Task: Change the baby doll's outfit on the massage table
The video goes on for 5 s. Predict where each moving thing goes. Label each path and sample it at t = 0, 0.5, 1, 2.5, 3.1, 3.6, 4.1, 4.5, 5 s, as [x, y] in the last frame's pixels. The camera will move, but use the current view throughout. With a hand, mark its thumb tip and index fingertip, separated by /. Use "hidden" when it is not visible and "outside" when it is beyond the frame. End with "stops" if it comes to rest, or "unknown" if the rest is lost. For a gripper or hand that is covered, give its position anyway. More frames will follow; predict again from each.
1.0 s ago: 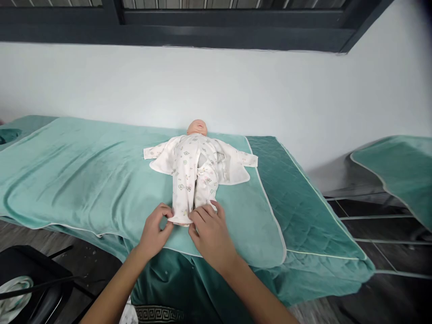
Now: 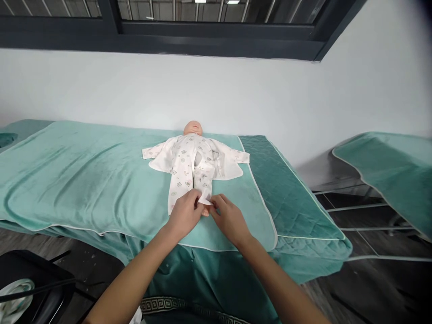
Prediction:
white patterned baby pants: [192, 171] [193, 177] [197, 179] stops
white patterned button-up baby shirt: [221, 158] [221, 158] [221, 158] [220, 156] [212, 146] [198, 148] [198, 150] [198, 154] [198, 155]
left hand: [198, 203]/[201, 202] [195, 219]/[195, 219] [197, 176]/[199, 175] [164, 170]/[166, 168] [157, 166]/[155, 168] [199, 158]/[192, 162] [195, 127]/[196, 133] [195, 130]/[196, 134] [197, 129]/[197, 132]
right hand: [213, 204]/[211, 205] [217, 221]/[214, 222] [205, 213]/[202, 215] [229, 176]/[228, 174] [216, 155]/[217, 159] [208, 138]/[209, 143] [201, 136]/[201, 140] [201, 132]/[200, 136] [201, 131]/[199, 133]

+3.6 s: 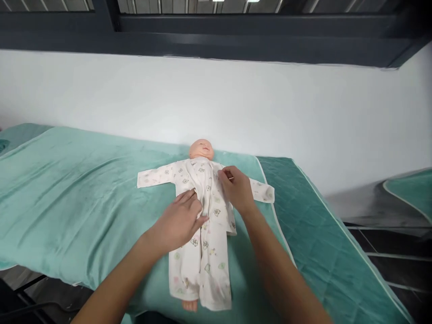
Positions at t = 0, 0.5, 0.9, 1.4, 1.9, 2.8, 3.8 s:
left hand: [204, 210]/[194, 212] [201, 161]/[203, 168] [203, 156]/[203, 160] [206, 155]/[205, 159] [207, 157]/[205, 160] [202, 163]/[207, 162] [195, 173]/[197, 173]
right hand: [219, 171]/[220, 177] [209, 164]/[210, 168] [210, 159]/[209, 163] [210, 158]/[207, 159] [206, 162]/[206, 162] [205, 165]/[207, 166] [208, 176]/[213, 183]

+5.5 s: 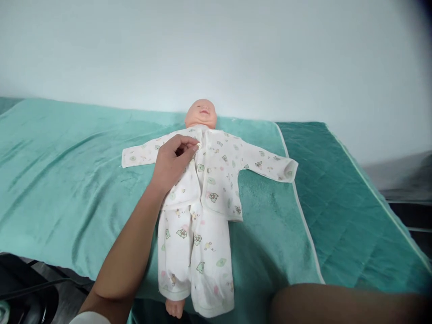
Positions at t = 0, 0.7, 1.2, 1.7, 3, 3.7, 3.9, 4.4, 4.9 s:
white patterned button-up baby shirt: [204, 171] [202, 170] [202, 170] [202, 170] [199, 174] stops
left hand: [195, 149]/[196, 146] [195, 145]/[184, 128] unknown

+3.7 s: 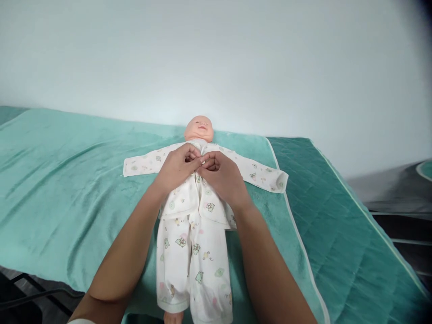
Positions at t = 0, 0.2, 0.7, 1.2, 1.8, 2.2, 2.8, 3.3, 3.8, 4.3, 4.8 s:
left hand: [205, 159]/[201, 160] [198, 158]/[201, 155] [197, 146]/[200, 147] [197, 142]/[197, 144] [198, 143]/[197, 145] [197, 141]/[197, 143] [198, 143]/[199, 145] [198, 144]/[198, 145] [198, 144]/[198, 141] [197, 147]/[199, 140] [197, 147]/[204, 143]
right hand: [199, 168]/[201, 162] [202, 167]/[203, 160] [202, 148]/[207, 153] [202, 146]/[206, 152] [205, 149]/[209, 155] [207, 144]/[207, 149] [202, 145]/[202, 146] [198, 145]/[201, 146] [197, 152]/[198, 147] [199, 150]/[200, 145] [209, 146]/[204, 148]

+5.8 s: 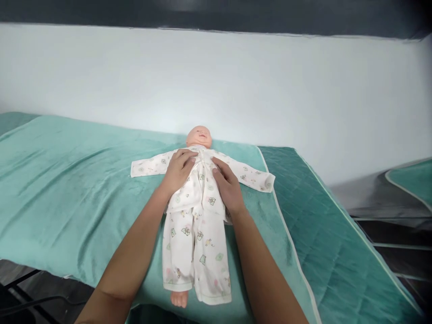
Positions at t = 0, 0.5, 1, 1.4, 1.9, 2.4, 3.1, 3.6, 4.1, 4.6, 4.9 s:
left hand: [194, 159]/[200, 156] [199, 175]/[199, 176] [202, 176]/[196, 179] [206, 181]/[203, 182] [207, 181]/[201, 183] [209, 181]/[201, 181] [199, 185]/[201, 179] [200, 182]/[202, 184] [190, 161]/[193, 162] [157, 173]/[162, 157] [138, 179]/[138, 165]
right hand: [215, 169]/[212, 160] [203, 182]/[208, 182] [209, 182]/[212, 187] [206, 179]/[208, 182] [204, 183]/[206, 181] [202, 188]/[203, 180] [202, 188]/[202, 178] [209, 183]/[207, 184] [220, 173]/[219, 166] [236, 176]/[244, 166] [251, 191]/[263, 181]

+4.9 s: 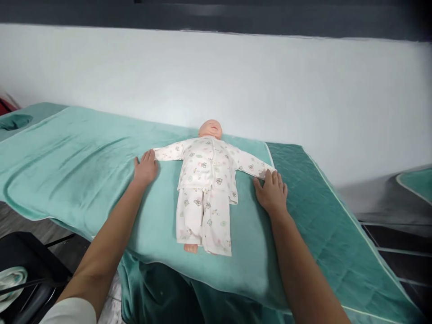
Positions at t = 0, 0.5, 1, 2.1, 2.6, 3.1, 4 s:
white baby garment with teal print: [11, 287] [11, 287] [11, 287] hidden hidden [213, 241] [302, 203]
left hand: [155, 162]/[155, 151] [179, 227]/[183, 214] [186, 252]/[191, 248] unknown
right hand: [256, 179]/[268, 171] [228, 248]/[230, 229] [221, 262]/[220, 264] [243, 232]/[243, 232] [245, 234]/[242, 234] [229, 279]/[222, 202] [246, 174]/[252, 162]

